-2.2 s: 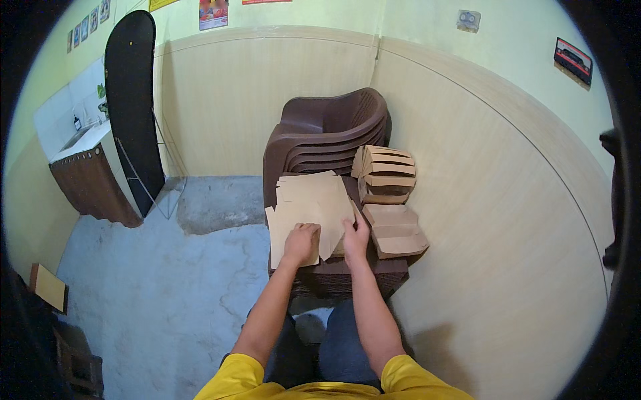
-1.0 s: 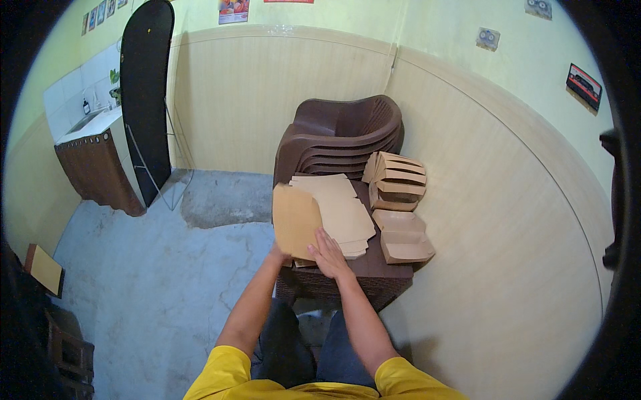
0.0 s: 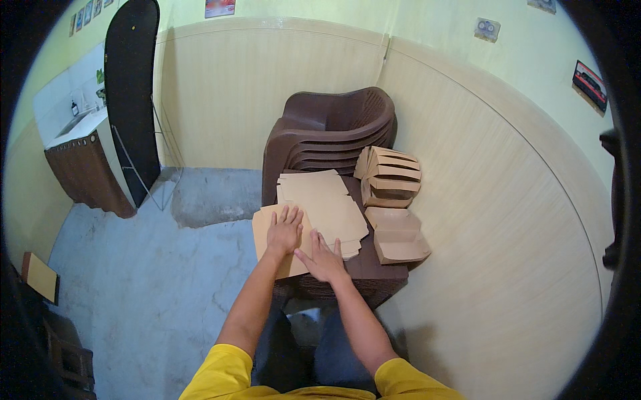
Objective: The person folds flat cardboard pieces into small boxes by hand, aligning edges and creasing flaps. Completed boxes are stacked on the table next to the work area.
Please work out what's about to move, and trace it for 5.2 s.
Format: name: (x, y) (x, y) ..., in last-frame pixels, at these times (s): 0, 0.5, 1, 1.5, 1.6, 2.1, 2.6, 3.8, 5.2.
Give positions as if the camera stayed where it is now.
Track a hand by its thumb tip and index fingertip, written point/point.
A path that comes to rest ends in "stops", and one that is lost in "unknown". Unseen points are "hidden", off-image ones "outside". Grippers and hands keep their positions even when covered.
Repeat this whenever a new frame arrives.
flat brown cardboard box blank: (283, 239) (287, 240) (287, 240) (287, 240) (285, 240) (309, 224) (316, 228) (297, 235) (296, 233)
left hand: (300, 226)/(300, 212) (299, 228)/(299, 210) (299, 225)/(298, 210) (259, 211)/(250, 202) (244, 220)/(236, 221) (297, 215)/(295, 207) (316, 248)/(320, 234) (313, 225)/(312, 210) (306, 222)/(308, 208)
right hand: (295, 252)/(316, 231) (290, 220)/(307, 205) (304, 273)/(321, 246) (304, 279)/(310, 248) (304, 275)/(307, 252) (341, 239)/(332, 240) (350, 233)/(359, 224) (304, 270)/(313, 240) (298, 233)/(318, 214)

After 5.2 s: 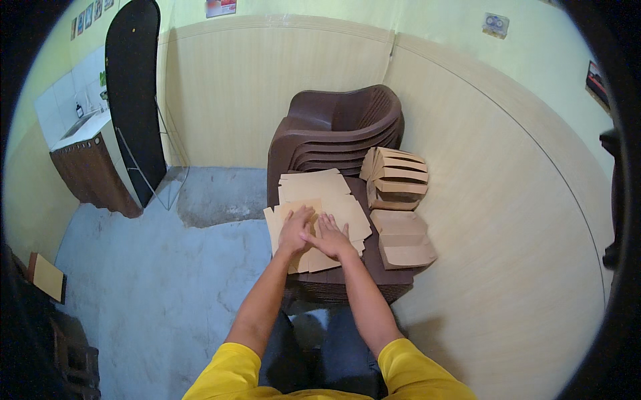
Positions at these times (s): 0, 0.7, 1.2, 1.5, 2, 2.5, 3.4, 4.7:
flat brown cardboard box blank: (299, 236) (295, 233) (303, 232) (299, 232) (299, 228) (294, 224) (304, 250) (306, 224)
left hand: (310, 225)/(312, 211) (312, 216)/(312, 210) (324, 262)/(320, 236) (322, 261)/(316, 250) (317, 238)/(317, 229) (312, 231)/(313, 213) (319, 235)/(320, 220) (309, 260)/(302, 244)
right hand: (301, 237)/(322, 217) (324, 242)/(328, 225) (342, 242)/(357, 216) (343, 253)/(337, 242) (333, 236)/(339, 238) (338, 226)/(342, 220) (329, 221)/(341, 221) (319, 242)/(323, 230)

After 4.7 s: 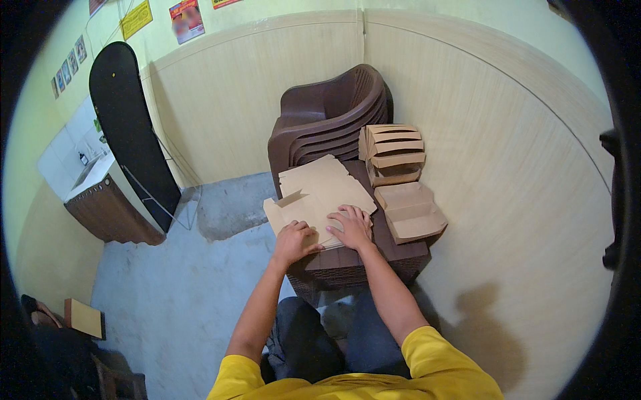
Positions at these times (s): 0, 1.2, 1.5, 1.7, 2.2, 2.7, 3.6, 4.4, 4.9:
flat brown cardboard box blank: (312, 215) (312, 213) (300, 225) (300, 224) (299, 220) (300, 220) (308, 230) stops
left hand: (321, 248)/(312, 234) (306, 229)/(308, 222) (322, 241)/(316, 232) (320, 239)/(321, 223) (317, 229)/(313, 212) (320, 230)/(314, 214) (318, 223)/(321, 220) (323, 226)/(323, 223) (323, 226)/(323, 223)
right hand: (328, 230)/(331, 218) (328, 226)/(331, 215) (330, 217)/(339, 213) (327, 218)/(338, 212) (321, 228)/(334, 219) (327, 203)/(338, 203) (330, 220)/(332, 215) (329, 220)/(336, 216) (328, 209)/(337, 209)

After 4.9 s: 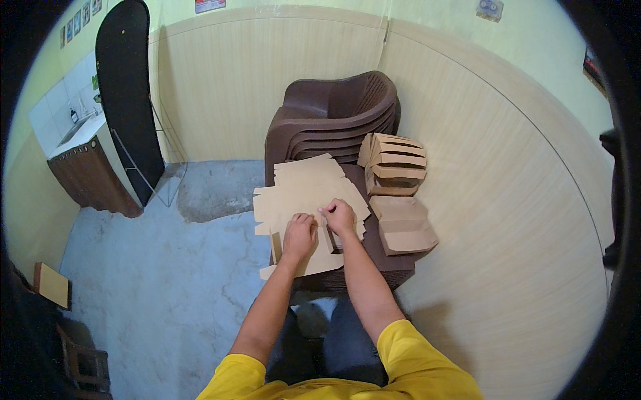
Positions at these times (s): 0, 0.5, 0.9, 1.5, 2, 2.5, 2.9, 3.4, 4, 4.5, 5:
flat brown cardboard box blank: (296, 229) (306, 225) (299, 226) (298, 226) (299, 227) (299, 227) (299, 228) (299, 228) (299, 228) (302, 215) (302, 209)
left hand: (314, 226)/(314, 223) (317, 217)/(313, 215) (293, 222)/(290, 222) (317, 237)/(317, 217) (322, 234)/(319, 216) (317, 230)/(318, 215) (320, 229)/(317, 226) (319, 229)/(317, 223) (317, 225)/(316, 221) (322, 218)/(320, 205) (325, 216)/(323, 209)
right hand: (320, 209)/(328, 211) (340, 235)/(344, 234) (323, 255)/(337, 254) (326, 229)/(341, 223) (326, 227)/(337, 219) (322, 227)/(322, 220) (325, 244)/(329, 220) (316, 234)/(337, 204) (336, 236)/(340, 237) (338, 227)/(341, 218) (332, 235)/(330, 227)

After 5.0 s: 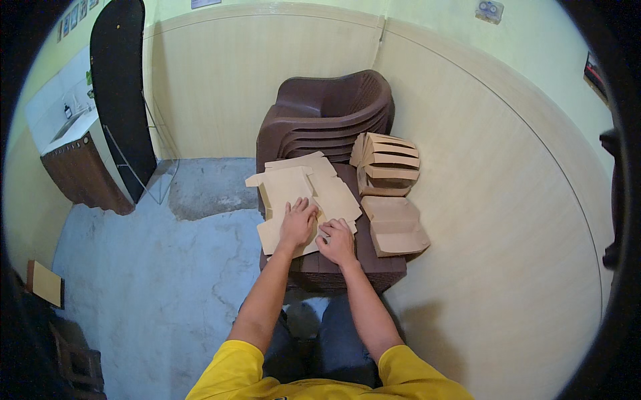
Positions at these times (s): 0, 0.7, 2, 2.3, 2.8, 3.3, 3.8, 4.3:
flat brown cardboard box blank: (292, 209) (295, 213) (280, 218) (284, 211) (288, 209) (289, 207) (289, 211) (294, 206)
left hand: (316, 216)/(315, 208) (320, 226)/(317, 218) (264, 252)/(272, 238) (296, 244)/(294, 238) (307, 234)/(302, 231) (313, 236)/(312, 230) (311, 250)/(306, 233) (331, 245)/(320, 218)
right hand: (323, 235)/(321, 227) (326, 222)/(331, 220) (334, 208)/(327, 205) (334, 217)/(337, 202) (333, 225)/(329, 217) (328, 225)/(329, 222) (321, 233)/(326, 223) (332, 217)/(332, 209)

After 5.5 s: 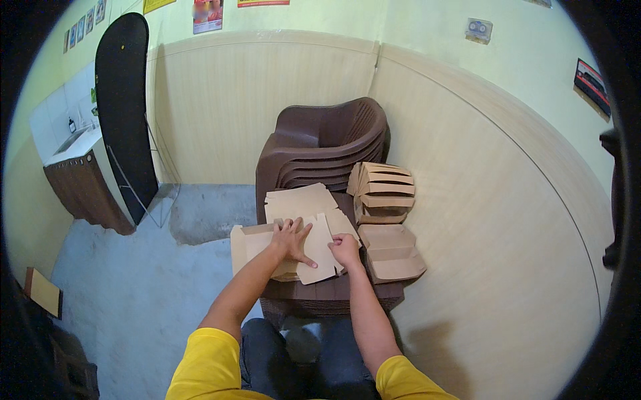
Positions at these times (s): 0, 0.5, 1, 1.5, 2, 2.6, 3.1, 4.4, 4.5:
left hand: (313, 270)/(307, 225) (316, 252)/(315, 229) (319, 242)/(315, 224) (318, 249)/(314, 224) (321, 248)/(311, 222) (314, 243)/(307, 213) (315, 243)/(302, 212) (317, 248)/(314, 227) (317, 249)/(314, 228)
right hand: (327, 248)/(332, 238) (319, 252)/(323, 242) (297, 271)/(322, 240) (307, 247)/(326, 227) (318, 278)/(336, 252) (344, 270)/(333, 261) (341, 261)/(344, 254) (326, 226)/(328, 217) (324, 223)/(326, 215)

